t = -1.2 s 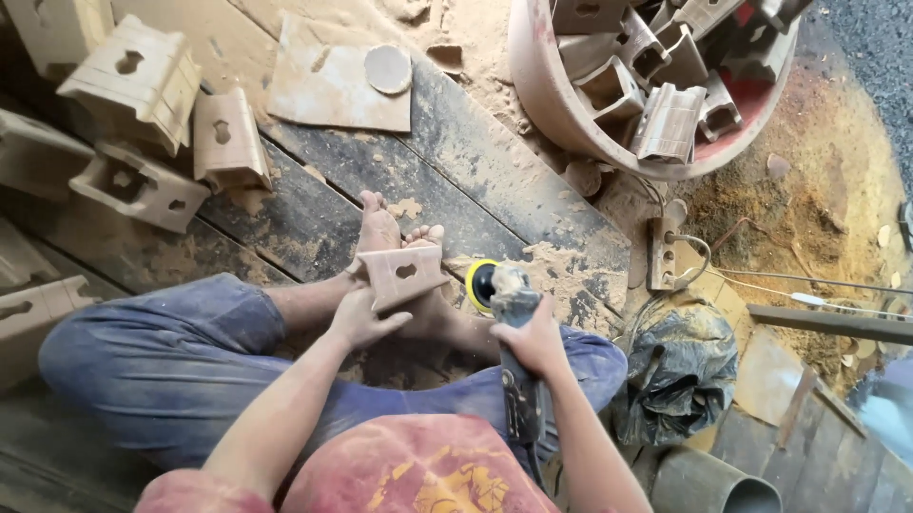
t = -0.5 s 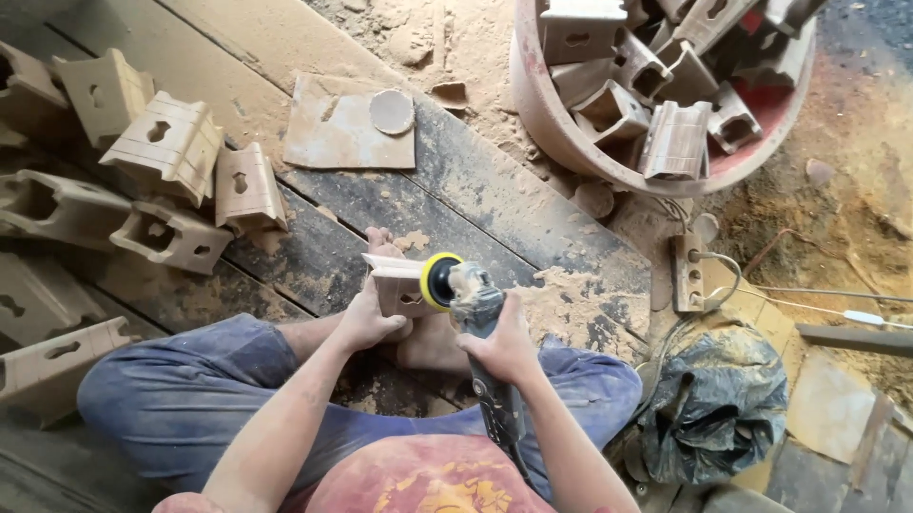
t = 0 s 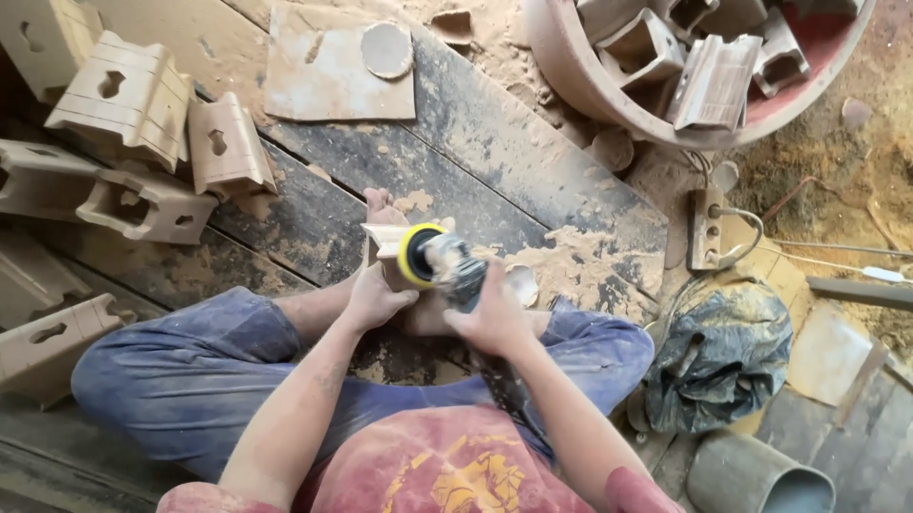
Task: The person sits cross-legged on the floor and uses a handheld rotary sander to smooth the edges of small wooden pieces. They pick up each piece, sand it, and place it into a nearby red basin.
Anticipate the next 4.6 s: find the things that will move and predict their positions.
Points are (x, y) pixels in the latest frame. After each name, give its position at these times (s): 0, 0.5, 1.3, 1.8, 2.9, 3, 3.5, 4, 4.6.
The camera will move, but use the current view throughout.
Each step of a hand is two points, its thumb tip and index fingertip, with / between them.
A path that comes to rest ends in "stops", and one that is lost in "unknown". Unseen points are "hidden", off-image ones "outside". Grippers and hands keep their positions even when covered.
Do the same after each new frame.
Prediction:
handheld rotary sander with yellow disc: (468, 291) (444, 316) (468, 331) (450, 342) (512, 312) (492, 299) (470, 287) (443, 305) (445, 320)
carved wooden piece with keyhole slot: (391, 252) (413, 251) (413, 263) (417, 266) (409, 249) (399, 248) (388, 249) (401, 243) (404, 252)
left hand: (421, 292)/(413, 272) (423, 298)/(413, 288) (432, 300)/(418, 289) (436, 303)/(416, 292) (420, 285)/(389, 246) (416, 282)/(387, 243) (414, 287)/(398, 261) (407, 302)/(397, 291) (407, 303)/(394, 301)
right hand: (446, 316)/(482, 271) (422, 346)/(457, 290) (443, 361)/(480, 314) (431, 377)/(462, 324) (487, 324)/(529, 288) (469, 316)/(509, 276) (445, 307)/(484, 268) (420, 337)/(458, 288) (424, 355)/(460, 305)

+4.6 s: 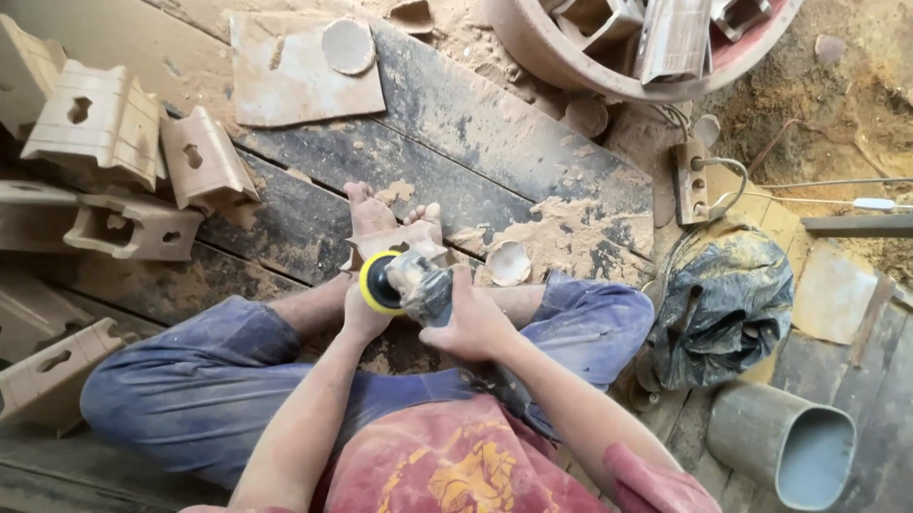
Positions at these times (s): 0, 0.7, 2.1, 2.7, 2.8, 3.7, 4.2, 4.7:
handheld rotary sander with yellow disc: (435, 301) (475, 284) (519, 276) (445, 264) (459, 266) (488, 290) (508, 288) (512, 285)
carved wooden piece with keyhole slot: (392, 245) (394, 259) (401, 237) (371, 244) (378, 248) (395, 254) (405, 257) (403, 257)
left hand: (401, 294)/(389, 294) (408, 292)/(392, 285) (399, 267)/(383, 233) (403, 280)/(394, 256) (403, 281)/(392, 259) (412, 287)/(397, 285) (419, 288)/(402, 285) (425, 300)/(406, 269)
right hand: (418, 337)/(448, 285) (456, 308)/(486, 266) (521, 254)/(493, 266) (422, 286)/(450, 234) (431, 287)/(465, 239) (463, 304)/(496, 265) (483, 297)/(516, 258) (490, 297)/(520, 257)

